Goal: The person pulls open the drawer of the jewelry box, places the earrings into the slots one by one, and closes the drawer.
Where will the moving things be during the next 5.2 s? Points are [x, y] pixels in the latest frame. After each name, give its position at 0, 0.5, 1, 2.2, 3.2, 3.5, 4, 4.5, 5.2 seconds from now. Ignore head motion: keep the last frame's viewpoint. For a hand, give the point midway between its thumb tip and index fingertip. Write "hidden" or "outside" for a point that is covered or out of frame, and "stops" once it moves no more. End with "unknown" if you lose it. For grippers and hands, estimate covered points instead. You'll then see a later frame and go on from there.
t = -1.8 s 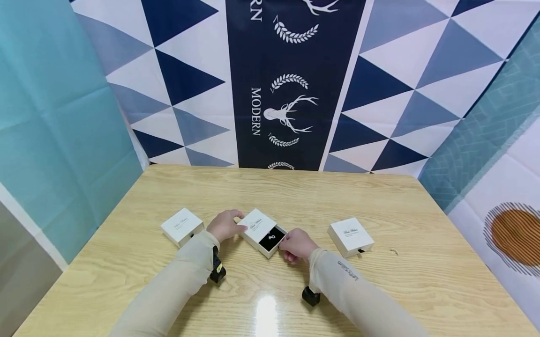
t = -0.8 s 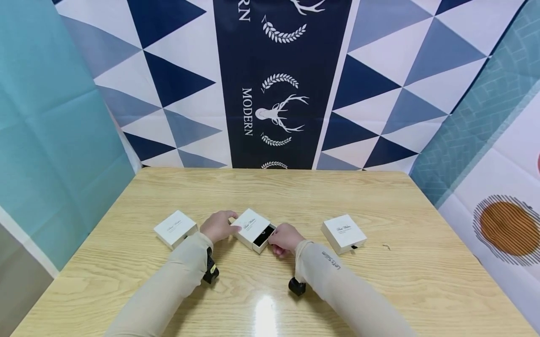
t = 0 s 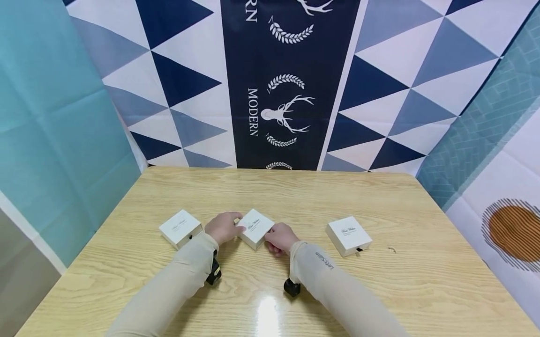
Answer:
left hand: [253, 223] [253, 222] [254, 222] [336, 235] [344, 237] [347, 235] stops
right hand: [278, 241] [288, 245] [338, 247] [370, 256] [369, 254] [369, 254] [372, 255] [375, 258] [377, 260]

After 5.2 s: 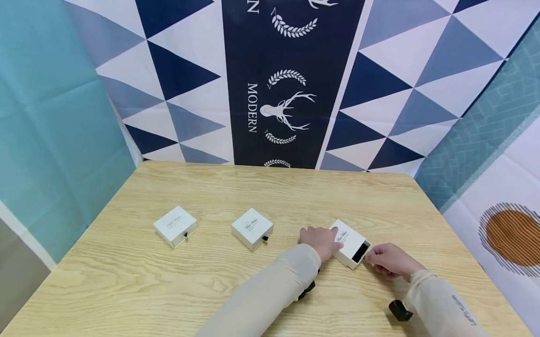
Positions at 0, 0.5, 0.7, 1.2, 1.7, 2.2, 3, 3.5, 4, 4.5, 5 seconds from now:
left hand: [350, 237] [350, 236] [349, 236] [345, 234] [345, 235] [345, 234] [345, 234] [345, 234] [343, 234] [338, 238] [336, 238]
right hand: [377, 263] [382, 267] [384, 268] [383, 268] [387, 272] [388, 275] [394, 277] [404, 255] stops

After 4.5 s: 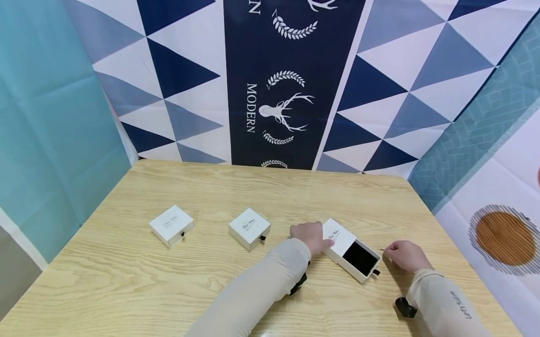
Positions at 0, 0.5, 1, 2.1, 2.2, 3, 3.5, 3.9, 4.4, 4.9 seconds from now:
small flower stud earring: [385, 252] [384, 253] [387, 242] [356, 233] [356, 233] [355, 238] [365, 244] [361, 247] stops
left hand: [335, 238] [332, 237] [336, 230] [364, 236] [364, 237] [362, 240] [339, 235] [329, 236] stops
right hand: [396, 255] [397, 256] [396, 243] [367, 235] [366, 237] [366, 240] [374, 244] [370, 251] stops

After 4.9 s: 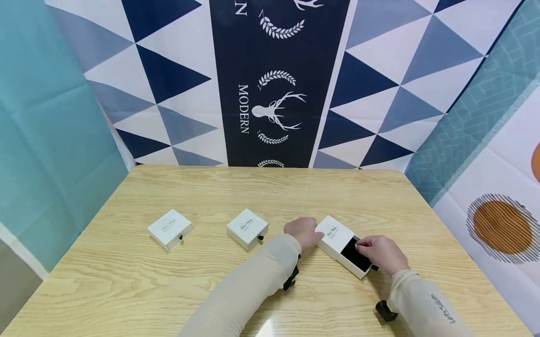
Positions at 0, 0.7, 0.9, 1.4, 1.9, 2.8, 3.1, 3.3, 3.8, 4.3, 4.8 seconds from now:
right hand: [366, 248] [365, 248] [366, 248] [364, 249] [379, 234] [389, 244] [390, 245] [390, 247] [387, 246] [387, 248] [391, 247]

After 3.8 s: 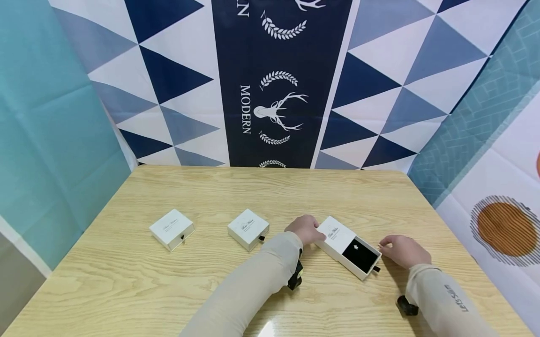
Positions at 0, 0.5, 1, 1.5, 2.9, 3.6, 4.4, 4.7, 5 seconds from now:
small flower stud earring: [380, 246] [380, 246] [386, 245] [364, 232] [352, 236] [361, 242] [367, 253] stops
left hand: [329, 233] [330, 234] [330, 234] [354, 227] [360, 241] [350, 229] [333, 230] stops
right hand: [388, 247] [389, 249] [393, 248] [374, 234] [363, 241] [369, 245] [376, 257] stops

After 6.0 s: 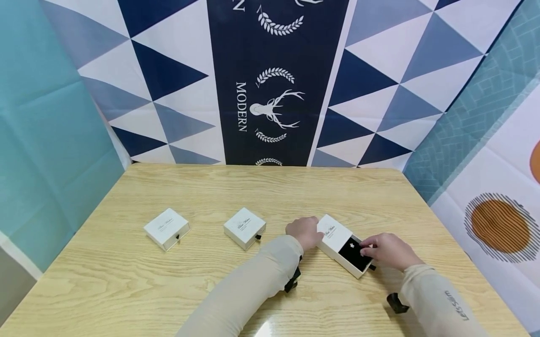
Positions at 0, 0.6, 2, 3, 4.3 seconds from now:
right hand: [370, 253] [370, 256] [382, 271] [375, 266] [362, 256]

